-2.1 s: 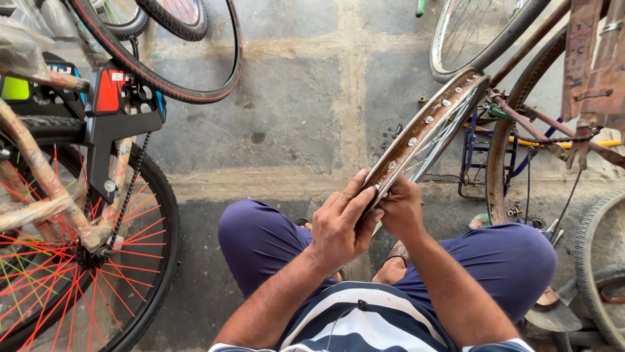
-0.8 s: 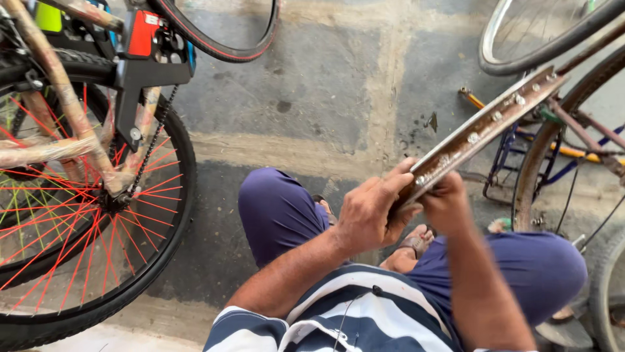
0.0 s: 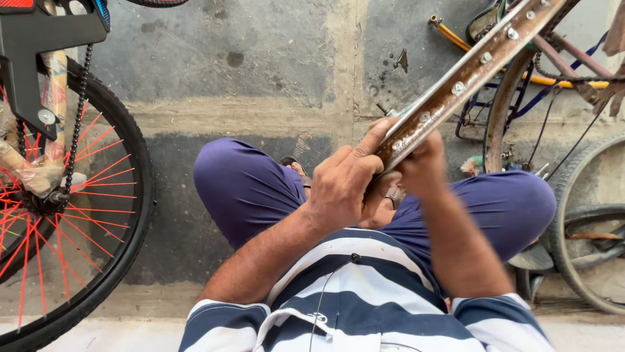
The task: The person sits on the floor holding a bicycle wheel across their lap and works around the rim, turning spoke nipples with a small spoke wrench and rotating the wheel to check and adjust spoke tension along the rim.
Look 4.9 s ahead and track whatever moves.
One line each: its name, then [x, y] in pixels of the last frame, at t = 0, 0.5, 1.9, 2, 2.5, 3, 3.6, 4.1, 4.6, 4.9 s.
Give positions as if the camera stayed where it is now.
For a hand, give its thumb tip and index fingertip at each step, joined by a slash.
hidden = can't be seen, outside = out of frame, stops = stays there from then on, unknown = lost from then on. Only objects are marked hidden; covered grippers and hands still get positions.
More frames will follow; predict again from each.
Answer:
bicycle wheel with bare rusty rim: [464, 83] [450, 87] [458, 75] [462, 73] [452, 69] [454, 69] [462, 63] [462, 72] [424, 103] [418, 117]
small round metal spoke wrench: hidden hidden [412, 120] [406, 124] hidden hidden hidden [408, 147] [392, 153] [400, 158]
left hand: [398, 177]/[375, 168] [395, 171]/[373, 165] [415, 121]/[421, 80] [398, 140]/[403, 105] [389, 161]/[386, 126] [390, 160]/[387, 127] [393, 164]/[390, 131] [395, 166]/[390, 139] [391, 172]/[388, 147] [390, 173]/[387, 147]
right hand: [386, 148]/[384, 131] [389, 149]/[402, 127] [413, 135]/[416, 125] [405, 139]/[411, 127] [381, 134]/[390, 116] [379, 138]/[386, 115] [392, 148]/[397, 134] [388, 140]/[401, 120] [376, 155]/[372, 136] [385, 141]/[403, 129]

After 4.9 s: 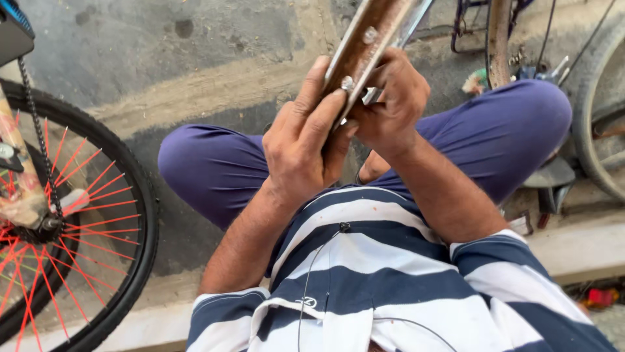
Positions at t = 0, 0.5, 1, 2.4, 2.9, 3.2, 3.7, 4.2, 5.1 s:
bicycle wheel with bare rusty rim: [373, 39] outside outside outside outside outside outside outside outside
small round metal spoke wrench: [370, 96] [378, 91] [387, 87] [386, 92] [377, 75] [372, 68] [374, 40] hidden hidden
left hand: [350, 120]/[337, 90] [363, 120]/[347, 91] [364, 117]/[349, 87] [366, 121]/[353, 90] [358, 118]/[344, 86] [365, 82]/[349, 33] [352, 79]/[344, 30] [348, 101]/[329, 60] [348, 103]/[334, 67]
right hand: [349, 79]/[365, 59] [354, 84]/[351, 59] [368, 90]/[380, 51] [361, 84]/[380, 46] [349, 89]/[338, 68] [365, 73]/[369, 51] [379, 61]/[383, 40] [351, 61]/[352, 38] [349, 78]/[351, 44]

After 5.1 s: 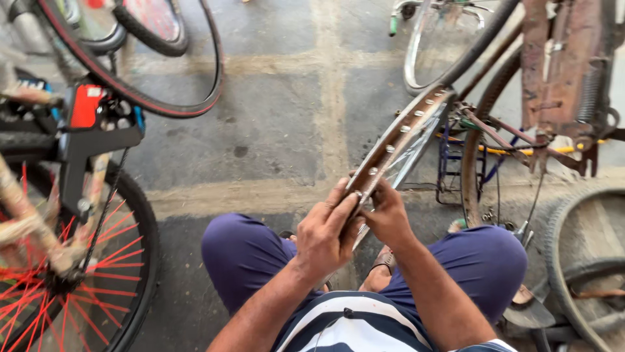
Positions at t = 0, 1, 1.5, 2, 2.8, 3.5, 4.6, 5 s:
bicycle wheel with bare rusty rim: [398, 149] [401, 161] [403, 152] [403, 154] [404, 156] [409, 146] [397, 150] [394, 153]
left hand: [360, 218]/[354, 194] [360, 220]/[356, 196] [364, 225]/[358, 200] [366, 229]/[360, 204] [368, 231]/[361, 206] [382, 207]/[374, 171] [363, 225]/[348, 199] [363, 225]/[336, 194]
right hand: [359, 206]/[363, 185] [358, 208]/[363, 184] [373, 213]/[379, 198] [369, 202]/[375, 182] [370, 200]/[384, 189] [372, 207]/[375, 185] [355, 210]/[363, 196] [357, 209]/[364, 192]

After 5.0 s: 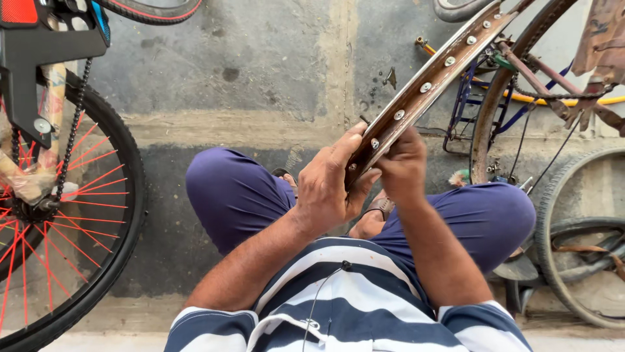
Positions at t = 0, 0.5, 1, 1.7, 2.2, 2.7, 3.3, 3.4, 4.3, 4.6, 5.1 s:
bicycle wheel with bare rusty rim: [428, 88] [425, 92] [423, 87] [424, 90] [426, 92] [427, 101] [429, 105] [428, 105] [435, 108] [441, 113] [432, 94]
small round metal spoke wrench: hidden hidden hidden [384, 152] hidden hidden [403, 161] [403, 162] [408, 166] [409, 174] [396, 149]
left hand: [377, 173]/[353, 136] [377, 177]/[346, 138] [373, 174]/[346, 140] [375, 173]/[351, 138] [374, 178]/[346, 142] [377, 188]/[354, 159] [385, 189]/[358, 161] [385, 191]/[358, 162] [388, 190]/[362, 160] [388, 193]/[365, 168] [384, 177]/[364, 153]
right hand: [369, 153]/[379, 133] [374, 151]/[377, 128] [376, 165]/[376, 138] [372, 157]/[376, 128] [378, 170]/[368, 142] [385, 161]/[388, 136] [380, 150]/[403, 144] [385, 157]/[396, 134] [383, 152]/[403, 151] [413, 171]/[413, 154] [388, 150]/[386, 129]

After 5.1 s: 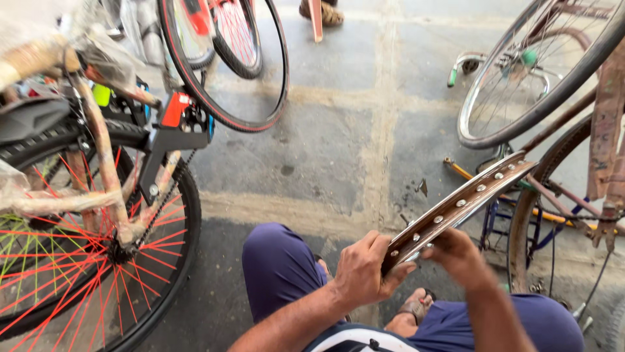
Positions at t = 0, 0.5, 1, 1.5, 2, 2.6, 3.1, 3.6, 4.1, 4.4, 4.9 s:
bicycle wheel with bare rusty rim: [454, 205] [458, 205] [456, 209] [457, 212] [454, 211] [449, 206] [442, 201] [438, 198] [435, 198] [444, 198] [441, 197]
small round metal spoke wrench: [426, 249] [428, 253] [430, 258] [435, 260] hidden hidden [453, 239] [406, 232] [399, 235] [408, 233] [439, 235]
left hand: [413, 268]/[396, 246] [413, 267]/[395, 245] [412, 270]/[392, 252] [412, 277]/[393, 254] [409, 274]/[388, 255] [382, 250]/[346, 202] [409, 262]/[395, 237] [407, 259]/[391, 239] [408, 259]/[393, 238] [410, 263]/[396, 242] [411, 237]/[398, 211]
right hand: [419, 250]/[417, 230] [407, 237]/[407, 218] [407, 256]/[426, 249] [411, 251]/[422, 232] [398, 248]/[396, 232] [415, 245]/[418, 229] [465, 232]/[459, 225] [423, 228]/[412, 222] [419, 226]/[406, 220] [428, 226]/[413, 219] [454, 240]/[450, 230]

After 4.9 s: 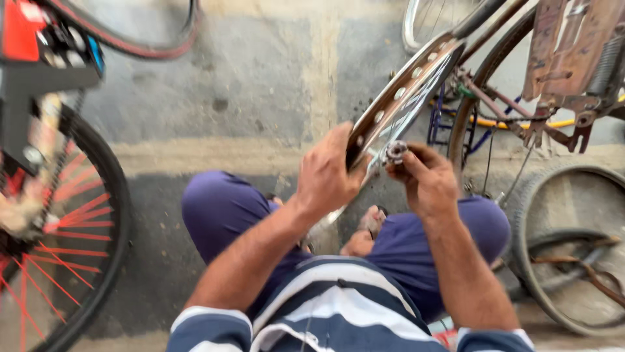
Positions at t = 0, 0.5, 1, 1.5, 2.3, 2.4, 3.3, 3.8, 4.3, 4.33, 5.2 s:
bicycle wheel with bare rusty rim: [400, 110] [400, 126] [413, 109] [412, 120] [407, 118] [409, 116] [414, 115] [410, 113] [416, 116] [417, 116] [413, 119]
small round metal spoke wrench: [395, 152] [384, 153] [376, 157] [368, 160] [359, 169] [358, 171] hidden hidden hidden hidden hidden
left hand: [370, 158]/[355, 132] [342, 193]/[332, 172] [378, 157]/[373, 123] [371, 176]/[367, 146] [363, 179]/[357, 152] [362, 180]/[355, 153] [367, 187]/[363, 162] [369, 187]/[365, 162] stops
right hand: [411, 154]/[406, 145] [375, 156]/[382, 142] [364, 139]/[373, 117] [354, 155]/[359, 137] [352, 171]/[360, 147] [353, 169]/[360, 157] [363, 167]/[366, 151] [360, 177]/[356, 162] [372, 168]/[380, 148] [374, 163]/[381, 146] [369, 172]/[367, 155]

